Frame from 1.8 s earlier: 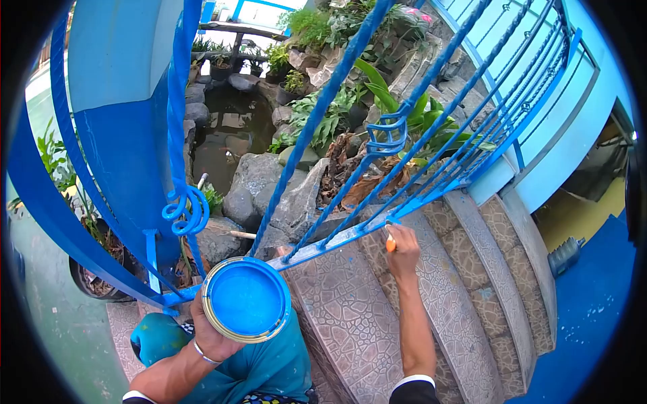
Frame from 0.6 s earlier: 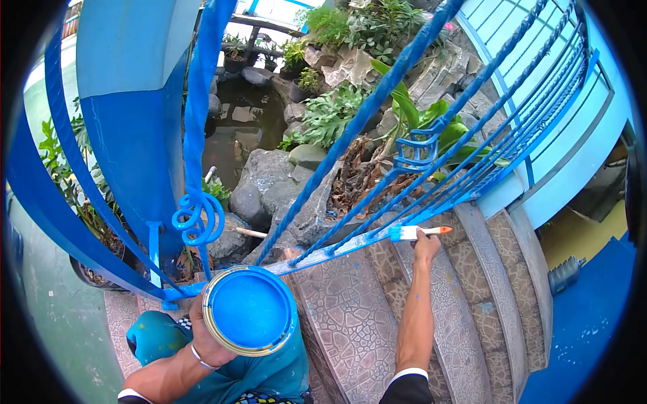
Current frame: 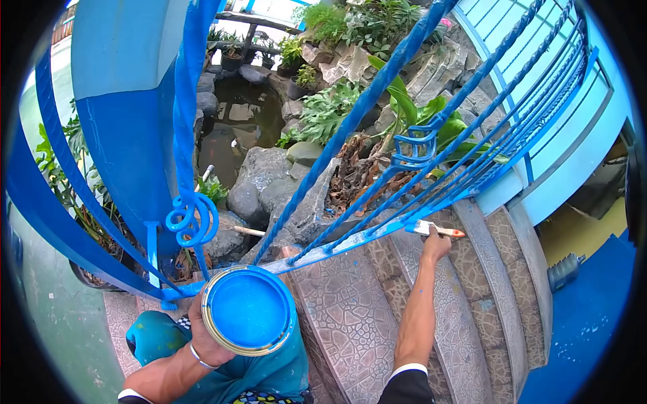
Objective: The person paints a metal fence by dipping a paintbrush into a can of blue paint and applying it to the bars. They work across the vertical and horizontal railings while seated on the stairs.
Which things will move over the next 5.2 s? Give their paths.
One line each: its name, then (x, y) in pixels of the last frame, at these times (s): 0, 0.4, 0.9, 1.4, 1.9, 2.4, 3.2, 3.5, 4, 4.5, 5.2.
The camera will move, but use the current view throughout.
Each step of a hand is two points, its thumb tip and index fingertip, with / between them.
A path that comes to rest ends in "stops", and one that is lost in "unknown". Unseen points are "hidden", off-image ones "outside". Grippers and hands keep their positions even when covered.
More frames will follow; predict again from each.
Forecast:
paintbrush with orange-tipped wooden handle: (434, 229) (415, 244) (416, 243) (392, 243) (386, 238) (379, 247) (406, 228) (403, 225) (407, 222) (411, 221) (371, 255)
right hand: (433, 226)/(434, 228) (415, 237)/(419, 241) (410, 236)/(414, 235) (391, 245)/(389, 236) (387, 239)/(387, 231) (377, 248)/(375, 239) (405, 224)/(408, 223) (401, 222)/(406, 222) (405, 218)/(411, 216) (410, 216)/(416, 216) (372, 257)/(370, 250)

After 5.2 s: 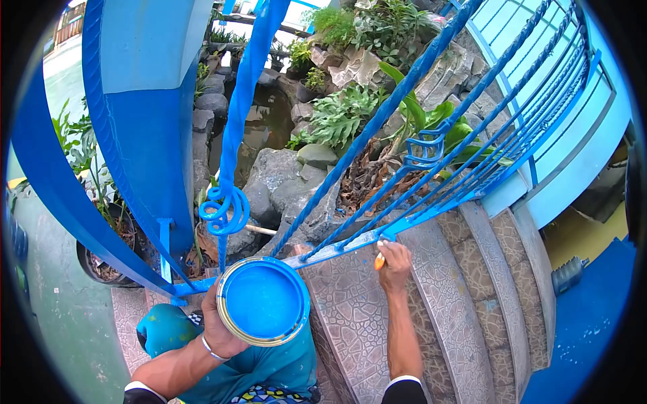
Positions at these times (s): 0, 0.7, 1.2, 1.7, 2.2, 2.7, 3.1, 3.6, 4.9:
paintbrush with orange-tipped wooden handle: (381, 252) (377, 255) (360, 255) (365, 253) (378, 250) (415, 221) (396, 210) (396, 201) (412, 246)
right hand: (382, 254)/(381, 247) (374, 259)/(374, 252) (360, 257)/(358, 248) (365, 255)/(364, 247) (373, 251)/(378, 245) (412, 219)/(417, 217) (397, 207)/(399, 201) (395, 200)/(397, 190) (406, 243)/(410, 241)

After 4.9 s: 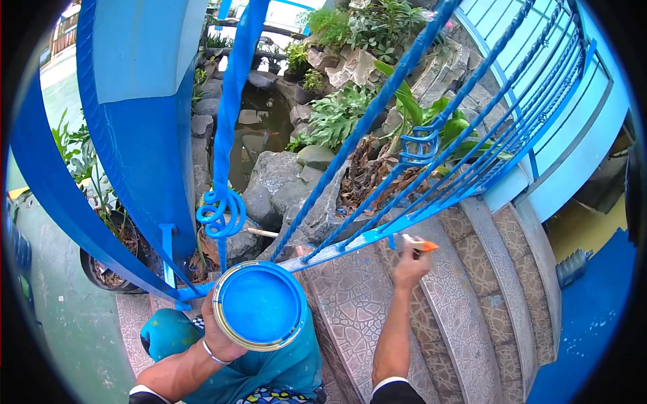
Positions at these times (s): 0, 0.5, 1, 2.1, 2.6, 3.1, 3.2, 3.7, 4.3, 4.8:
paintbrush with orange-tipped wooden handle: (412, 243) (361, 253) (364, 252) (378, 239) (378, 234) (354, 252) (349, 264) (345, 268) (374, 239) (382, 237)
right hand: (407, 241)/(411, 239) (362, 255)/(357, 249) (363, 252)/(362, 244) (380, 235)/(383, 235) (379, 229)/(386, 229) (358, 252)/(356, 245) (351, 265)/(348, 259) (349, 273)/(342, 267) (373, 236)/(377, 235) (378, 232)/(382, 231)

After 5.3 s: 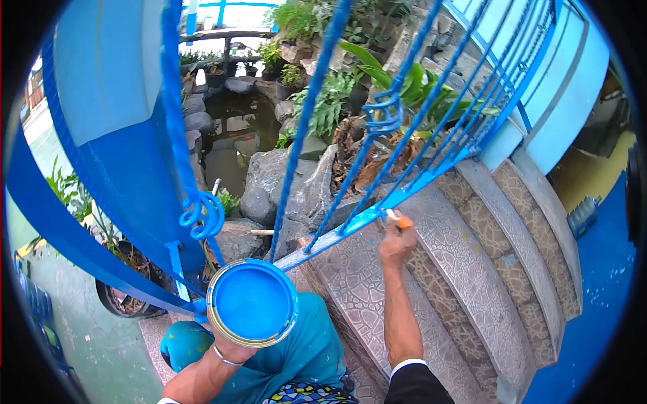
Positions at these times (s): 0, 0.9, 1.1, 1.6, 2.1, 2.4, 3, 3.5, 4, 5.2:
open can of blue paint: (253, 303) (259, 298) (266, 298) (266, 301) (268, 299) (267, 299) (259, 296) (251, 298) stops
paintbrush with orange-tipped wooden handle: (396, 219) (422, 244) (377, 267) (276, 274) (328, 243) (353, 264) (411, 250) (347, 249) (324, 269) (323, 266)
left hand: (228, 286)/(265, 283) (235, 284)/(274, 281) (227, 283)/(266, 270) (219, 285)/(263, 272) (225, 285)/(265, 270) (222, 288)/(264, 271) (216, 286)/(260, 276) (219, 288)/(260, 281) (218, 290)/(257, 282) (213, 285)/(248, 274)
right hand: (390, 218)/(394, 213) (423, 244)/(430, 230) (355, 286)/(368, 255) (261, 299)/(256, 269) (311, 253)/(324, 229) (324, 286)/(336, 257) (409, 246)/(416, 242) (339, 246)/(346, 242) (324, 269)/(320, 262) (323, 268)/(316, 261)

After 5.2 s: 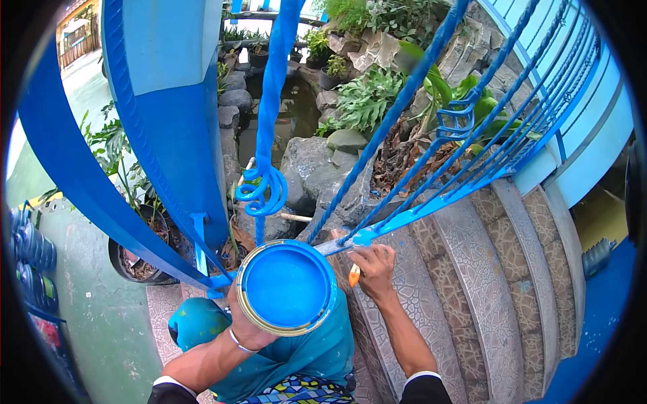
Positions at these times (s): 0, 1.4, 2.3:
paintbrush with orange-tipped wooden handle: (357, 262) (406, 245) (376, 234)
right hand: (356, 263)/(352, 255) (397, 241)/(403, 237) (374, 229)/(380, 226)

